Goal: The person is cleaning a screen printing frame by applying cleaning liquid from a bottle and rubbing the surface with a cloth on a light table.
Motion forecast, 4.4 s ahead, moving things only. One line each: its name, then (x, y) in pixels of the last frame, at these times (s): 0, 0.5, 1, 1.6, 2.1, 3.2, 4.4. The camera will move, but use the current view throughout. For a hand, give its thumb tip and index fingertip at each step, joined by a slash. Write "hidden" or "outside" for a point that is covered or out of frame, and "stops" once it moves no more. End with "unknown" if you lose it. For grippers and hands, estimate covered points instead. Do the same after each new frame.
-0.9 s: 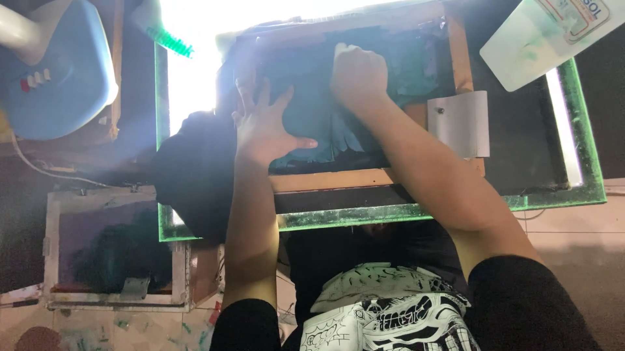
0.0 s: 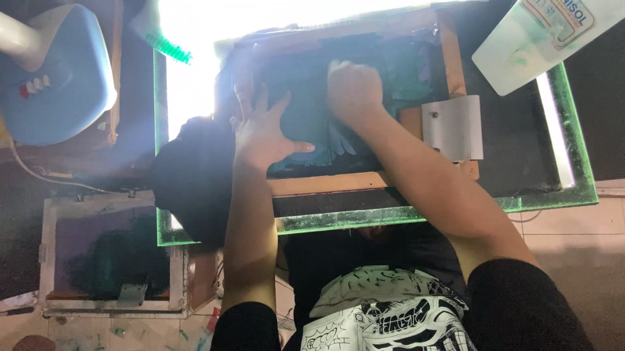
ink-stained cleaning cloth: (339, 68) (325, 94) (322, 104) (323, 112) (328, 117) (330, 128) (330, 128)
right hand: (344, 84)/(342, 86) (334, 106)/(333, 112) (335, 118)/(327, 105) (337, 120)/(337, 120) (345, 126)/(334, 122) (337, 146)/(338, 141) (336, 155)/(350, 151)

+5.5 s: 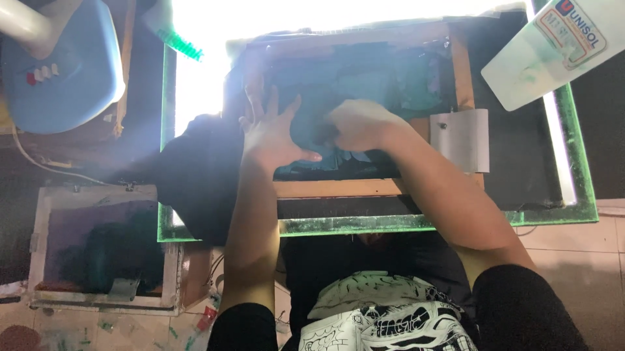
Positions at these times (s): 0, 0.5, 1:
ink-stained cleaning cloth: (330, 127) (334, 101) (348, 83)
left hand: (321, 161)/(299, 97) (323, 161)/(302, 96) (325, 155)/(317, 110)
right hand: (336, 146)/(341, 144) (346, 114)/(346, 121) (357, 99)/(357, 109)

